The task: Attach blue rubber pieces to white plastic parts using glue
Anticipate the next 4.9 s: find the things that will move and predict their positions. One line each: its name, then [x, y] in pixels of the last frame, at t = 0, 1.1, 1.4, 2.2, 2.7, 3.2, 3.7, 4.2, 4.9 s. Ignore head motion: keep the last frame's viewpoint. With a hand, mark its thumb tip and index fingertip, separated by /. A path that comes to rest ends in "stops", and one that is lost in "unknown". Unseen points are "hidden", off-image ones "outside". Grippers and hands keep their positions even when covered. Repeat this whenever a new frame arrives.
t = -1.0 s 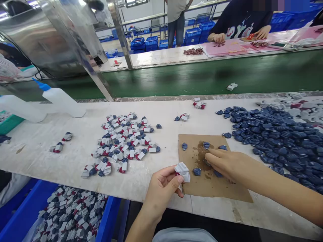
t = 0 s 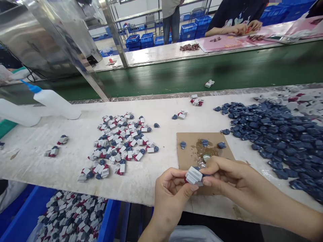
white plastic part: [194, 176] hidden hidden [144, 151] hidden hidden hidden hidden hidden
blue rubber piece: [204, 177] [152, 150] [152, 150] [152, 150] [152, 150] hidden hidden hidden hidden
white plastic part: [209, 83] [209, 83] [193, 68] [186, 83] [180, 96] [172, 165] [171, 167] [187, 175] [195, 186]
blue rubber piece: hidden hidden hidden [224, 128] [227, 142] [215, 162] [212, 156] [205, 158] [206, 185]
left hand: [201, 183]/[190, 179] [189, 84]/[185, 79] [189, 84]/[185, 81] [180, 113]/[177, 110] [180, 101]/[177, 102] [176, 166]/[173, 156] [171, 167]/[161, 158] [195, 180]/[186, 173] [209, 194]/[193, 187]

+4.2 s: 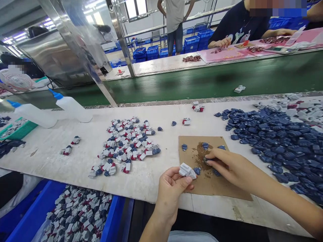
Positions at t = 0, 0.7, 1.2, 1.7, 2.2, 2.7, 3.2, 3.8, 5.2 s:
white plastic part: [187, 171] [195, 182] [162, 154] [162, 154] [162, 154] [162, 154] [162, 154] [162, 154] hidden
blue rubber piece: [206, 159] [205, 182] [157, 152] [157, 152] [157, 152] [157, 152] [157, 152] [157, 152] hidden
white plastic part: [240, 89] [240, 89] [240, 89] [213, 84] [206, 106] [183, 174] [180, 175] [199, 188] [171, 152]
blue rubber piece: hidden hidden hidden hidden hidden hidden [208, 158] [213, 183] [175, 156]
left hand: [194, 175]/[187, 171] [206, 187]/[193, 183] [168, 124]/[163, 111] [214, 90]/[211, 87] [190, 118]/[187, 120] [188, 171]/[179, 167] [195, 178]/[186, 173] [224, 209]/[204, 188] [196, 111]/[188, 105]
right hand: [210, 161]/[211, 166] [203, 181]/[206, 186] [248, 148]/[240, 141] [255, 150]/[247, 142] [238, 127]/[229, 131] [222, 137]/[220, 139] [207, 159]/[213, 166] [209, 188]/[224, 192] [261, 151]/[256, 155]

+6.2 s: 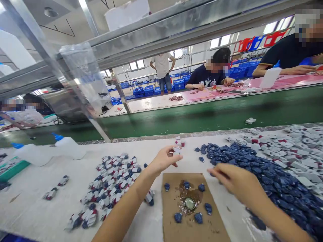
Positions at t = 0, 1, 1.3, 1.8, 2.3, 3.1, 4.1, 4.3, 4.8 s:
white plastic part: [176, 149] [153, 208] [165, 219] [160, 215] [166, 226] [174, 230] [141, 192] hidden hidden
blue rubber piece: hidden hidden hidden [186, 198] [177, 221] [182, 227] hidden hidden hidden
white plastic part: [250, 121] [250, 121] [250, 121] [250, 121] [250, 121] [250, 121] [250, 121] [250, 121] [176, 129]
left hand: [186, 154]/[182, 150] [158, 210]/[158, 202] [168, 222]/[163, 220] [166, 220]/[160, 221] [170, 233]/[165, 231] [182, 235]/[175, 234] [140, 198]/[143, 190] [140, 194]/[138, 181] [157, 202]/[157, 190]
right hand: [210, 171]/[213, 177] [193, 167]/[197, 167] [184, 197]/[194, 205] [181, 201]/[192, 211] [173, 213]/[182, 226] [185, 217]/[181, 231] [180, 141]/[178, 144] [179, 127]/[182, 125] [175, 132]/[177, 128]

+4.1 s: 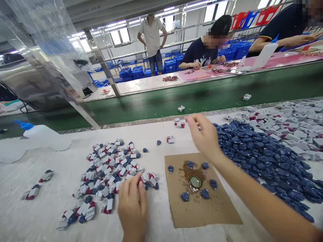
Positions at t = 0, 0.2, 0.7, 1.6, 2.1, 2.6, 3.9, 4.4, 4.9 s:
white plastic part: [181, 108] [181, 108] [176, 110] [173, 156] [174, 158] [179, 162] [189, 210] [138, 171] hidden
blue rubber piece: hidden hidden hidden hidden hidden [193, 180] [199, 206] hidden hidden
white plastic part: [246, 97] [246, 97] [246, 97] [246, 97] [246, 97] [246, 97] [246, 97] [246, 97] [164, 121]
left hand: [144, 183]/[146, 175] [143, 179]/[139, 166] [162, 184]/[161, 173] [184, 160]/[178, 161] [185, 161]/[180, 162] [190, 166]/[187, 165] [203, 220]/[197, 210] [143, 180]/[143, 169] [154, 173]/[150, 164]
right hand: [187, 119]/[182, 124] [179, 107]/[181, 105] [174, 113]/[175, 108] [217, 151]/[212, 150] [202, 149]/[204, 150] [196, 182]/[203, 189] [196, 208]/[204, 217] [177, 112]/[178, 110] [169, 128]/[167, 122]

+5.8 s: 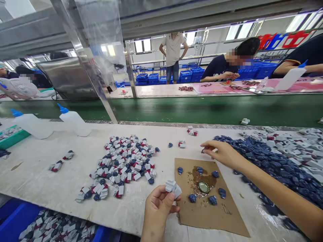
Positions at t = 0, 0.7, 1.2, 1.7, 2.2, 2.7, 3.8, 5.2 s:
white plastic part: [173, 189] [171, 189] [185, 196] [195, 206] [198, 217] hidden hidden hidden
blue rubber piece: [203, 151] [201, 183] [201, 196] [206, 206] [210, 222] hidden hidden hidden
white plastic part: [245, 122] [245, 122] [245, 122] [245, 122] [245, 122] [245, 122] [209, 160] [180, 189]
left hand: [177, 189]/[174, 190] [174, 190]/[174, 189] [190, 199]/[188, 199] [197, 212]/[194, 208] [199, 223]/[199, 216] [170, 151]/[165, 140] [196, 166]/[190, 160] [188, 198]/[187, 200]
right hand: [203, 150]/[200, 148] [207, 184]/[201, 188] [200, 196]/[203, 197] [206, 210]/[213, 218] [205, 225]/[214, 228] [252, 187]/[244, 183] [213, 150]/[215, 148] [210, 187]/[211, 193]

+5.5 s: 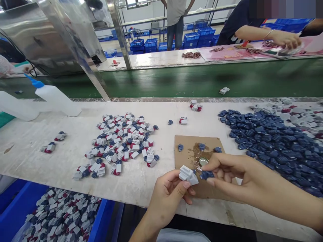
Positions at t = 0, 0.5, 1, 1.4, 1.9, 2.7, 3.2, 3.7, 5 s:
white plastic part: [188, 175] [193, 176] [156, 148] hidden hidden hidden hidden hidden hidden
white plastic part: [224, 90] [224, 90] [224, 90] [224, 90] [189, 110] [182, 168] [168, 173] [168, 172] [179, 180]
blue rubber piece: hidden hidden hidden hidden hidden hidden hidden [220, 141] [202, 163]
left hand: [192, 179]/[195, 182] [195, 180]/[201, 181] [168, 155]/[166, 141] [138, 145]/[138, 137] [176, 131]/[176, 124] [175, 170]/[174, 165] [175, 173]/[174, 168] [175, 172]/[174, 170] [191, 182]/[184, 173]
right hand: [206, 176]/[206, 180] [200, 180]/[204, 188] [171, 154]/[170, 158] [193, 92]/[194, 90] [190, 121]/[186, 106] [223, 134]/[224, 129] [227, 134]/[231, 132] [223, 142]/[221, 142] [205, 166]/[210, 171]

